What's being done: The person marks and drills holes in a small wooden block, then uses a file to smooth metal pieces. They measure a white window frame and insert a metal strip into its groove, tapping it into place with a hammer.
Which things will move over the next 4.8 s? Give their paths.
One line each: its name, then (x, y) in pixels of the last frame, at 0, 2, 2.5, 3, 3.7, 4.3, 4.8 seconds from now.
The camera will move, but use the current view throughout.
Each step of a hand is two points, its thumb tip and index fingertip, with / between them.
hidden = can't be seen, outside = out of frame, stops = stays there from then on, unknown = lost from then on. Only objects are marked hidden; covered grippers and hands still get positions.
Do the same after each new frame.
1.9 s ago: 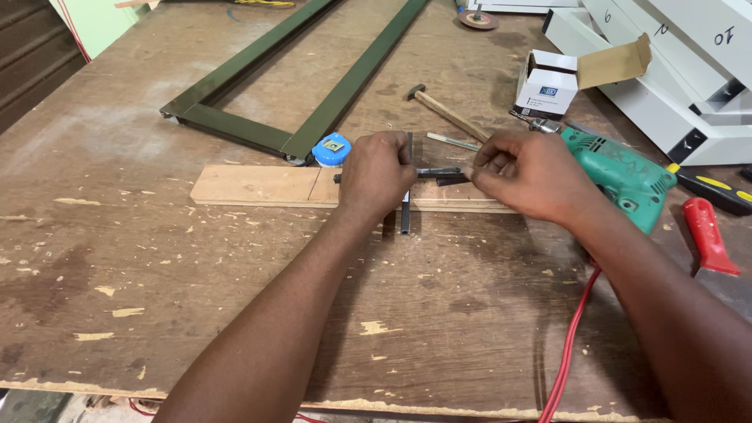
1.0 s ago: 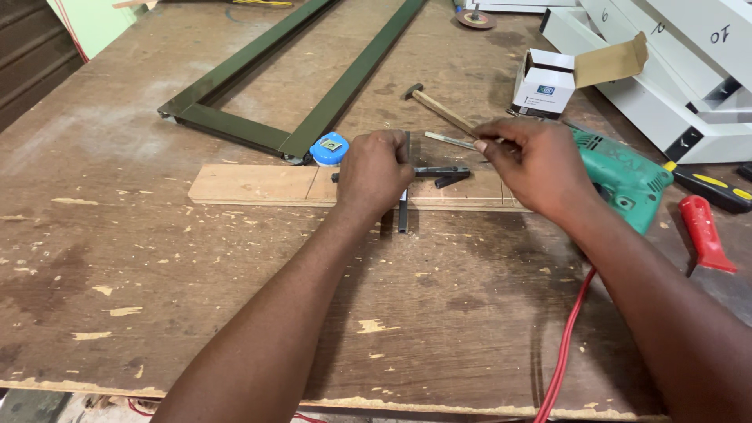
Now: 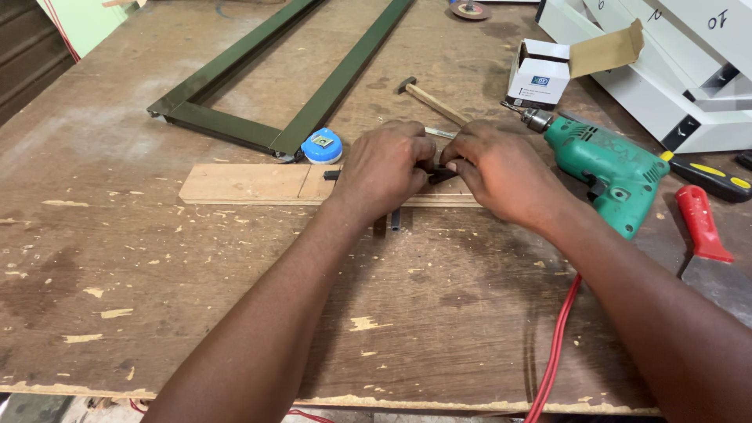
left hand: (418, 169)/(420, 165) (414, 169)/(418, 165) (414, 170)/(418, 164) (418, 168)/(421, 161) (413, 170)/(418, 165) (412, 171)/(417, 162) (362, 145)/(365, 148)

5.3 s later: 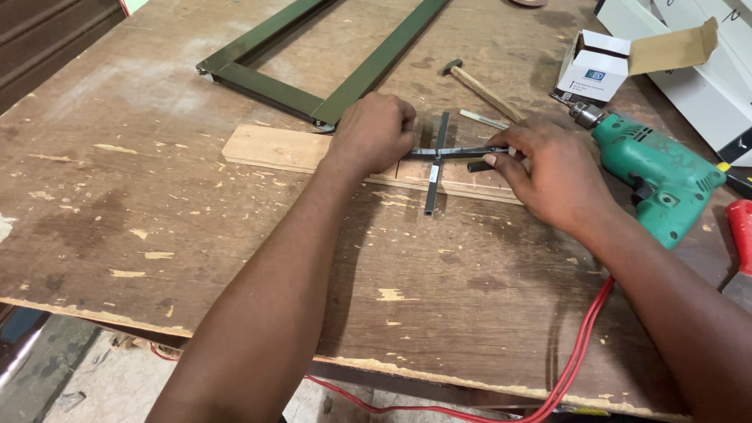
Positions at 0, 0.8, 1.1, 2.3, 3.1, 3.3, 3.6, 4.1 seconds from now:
green electric drill with red cord: (656, 162) (656, 162) (656, 162) (677, 148) hidden hidden hidden (32, 88)
left hand: (401, 133)/(401, 138) (373, 125)/(377, 128) (388, 138)/(383, 135) (337, 80)/(335, 92) (341, 82)/(341, 95) (343, 83)/(343, 95) stops
right hand: (494, 162)/(499, 145) (566, 116)/(585, 109) (581, 123)/(592, 112) (703, 135)/(698, 134) (450, 51)/outside (448, 62)/(476, 5) (455, 63)/(491, 12) (436, 56)/(479, 18)

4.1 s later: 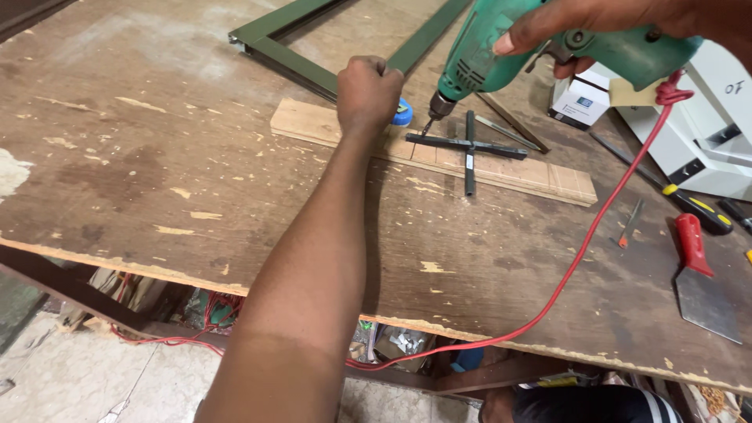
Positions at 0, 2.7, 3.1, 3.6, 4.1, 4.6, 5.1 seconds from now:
long dark metal strip: (465, 146) (465, 146) (465, 146) (481, 140) (494, 126) (506, 122) (493, 170)
green electric drill with red cord: (517, 35) hidden (631, 62) (585, 135) (588, 135) (591, 136) (566, 144)
left hand: (393, 73)/(387, 85) (393, 73)/(390, 81) (412, 93)/(409, 90) (421, 121)/(421, 118) (428, 110)/(424, 111) (434, 111)/(430, 113) (450, 108)/(446, 106)

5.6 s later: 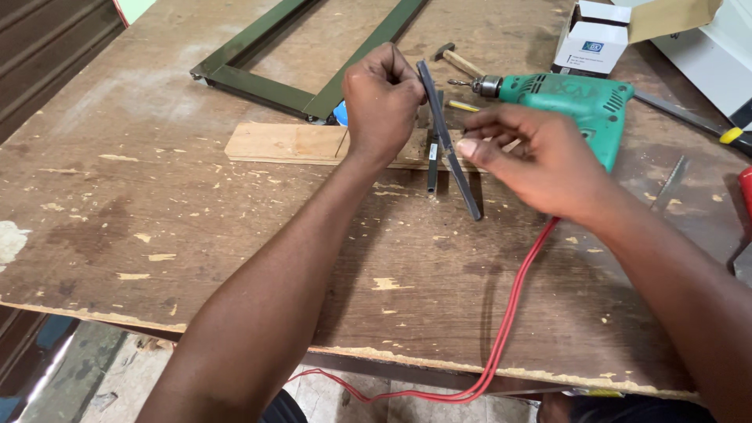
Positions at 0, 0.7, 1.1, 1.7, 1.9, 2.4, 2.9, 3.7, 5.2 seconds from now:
long dark metal strip: (449, 141) (461, 135) (454, 101) (452, 98) (446, 99) (458, 101) (482, 87) (607, 38) (509, 74)
left hand: (413, 81)/(408, 86) (435, 80)/(421, 91) (422, 73)/(426, 93) (420, 84)/(422, 91) (414, 81)/(428, 97) (420, 71)/(426, 96) (422, 80)/(441, 72) (447, 120)/(445, 108) (418, 91)/(425, 59)
right hand: (471, 150)/(470, 130) (458, 156)/(452, 146) (468, 142)/(467, 121) (468, 140)/(474, 117) (467, 143)/(471, 120) (486, 132)/(489, 107) (501, 117)/(509, 92) (614, 72)/(632, 58) (533, 106)/(536, 85)

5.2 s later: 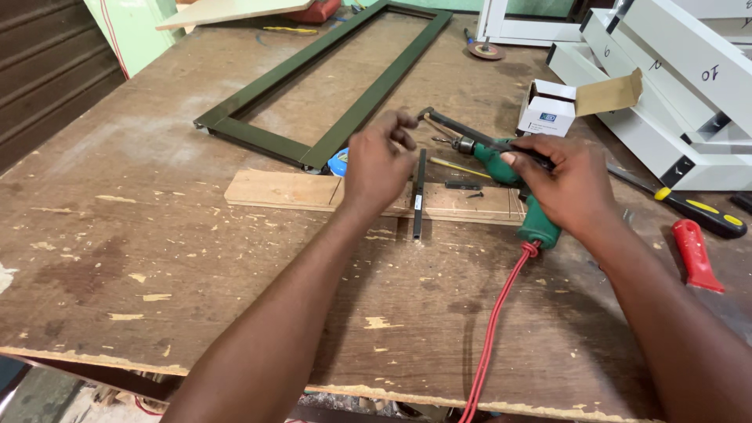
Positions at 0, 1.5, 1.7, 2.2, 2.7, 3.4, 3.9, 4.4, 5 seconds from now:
long dark metal strip: (482, 139) (444, 129) (439, 133) (413, 127) (425, 129) (409, 119) (430, 122) (398, 115) (392, 113)
metal file with black and yellow handle: (660, 194) (666, 192) (667, 180) (467, 192) (455, 203) (434, 208) (441, 185) (434, 210) (427, 206)
left hand: (406, 150)/(412, 125) (400, 142)/(403, 135) (397, 140)/(398, 135) (377, 137)/(377, 133) (390, 141)/(387, 131) (377, 125)/(376, 125) (388, 125)/(389, 123) (370, 125)/(362, 121) (360, 121)/(354, 121)
right hand: (502, 166)/(504, 149) (651, 206)/(662, 188) (660, 176)/(662, 167) (472, 206)/(465, 173) (454, 218)/(452, 162) (440, 233)/(424, 166) (452, 225)/(436, 166) (440, 234)/(425, 162) (426, 234)/(412, 175)

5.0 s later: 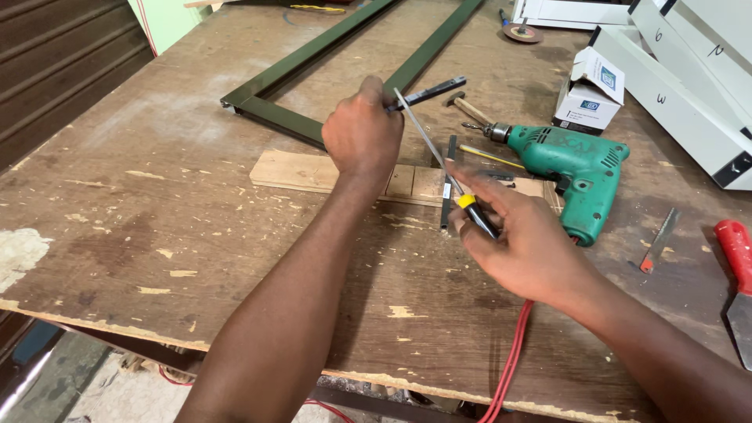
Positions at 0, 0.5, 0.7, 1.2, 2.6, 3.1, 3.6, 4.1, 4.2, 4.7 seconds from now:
long dark metal strip: (424, 95) (436, 90) (470, 108) (452, 103) (444, 100) (463, 113) (465, 122) (453, 103) (477, 125) (443, 100)
metal file with black and yellow handle: (461, 194) (464, 188) (477, 179) (465, 185) (465, 189) (470, 182) (467, 181) (466, 186) (476, 178) (456, 183)
left hand: (390, 103)/(384, 103) (403, 93)/(398, 97) (415, 96)/(411, 98) (418, 103)/(414, 110) (409, 105)/(402, 113) (413, 105)/(409, 116) (420, 102)/(414, 103) (426, 112)/(420, 109) (429, 112)/(422, 107) (413, 107)/(408, 104)
right hand: (457, 224)/(445, 161) (458, 208)/(451, 160) (461, 204)/(457, 154) (461, 200)/(456, 153) (458, 201)/(453, 157) (459, 204)/(456, 156) (458, 201)/(455, 155) (462, 199)/(458, 152) (463, 198)/(459, 151) (462, 200)/(457, 161)

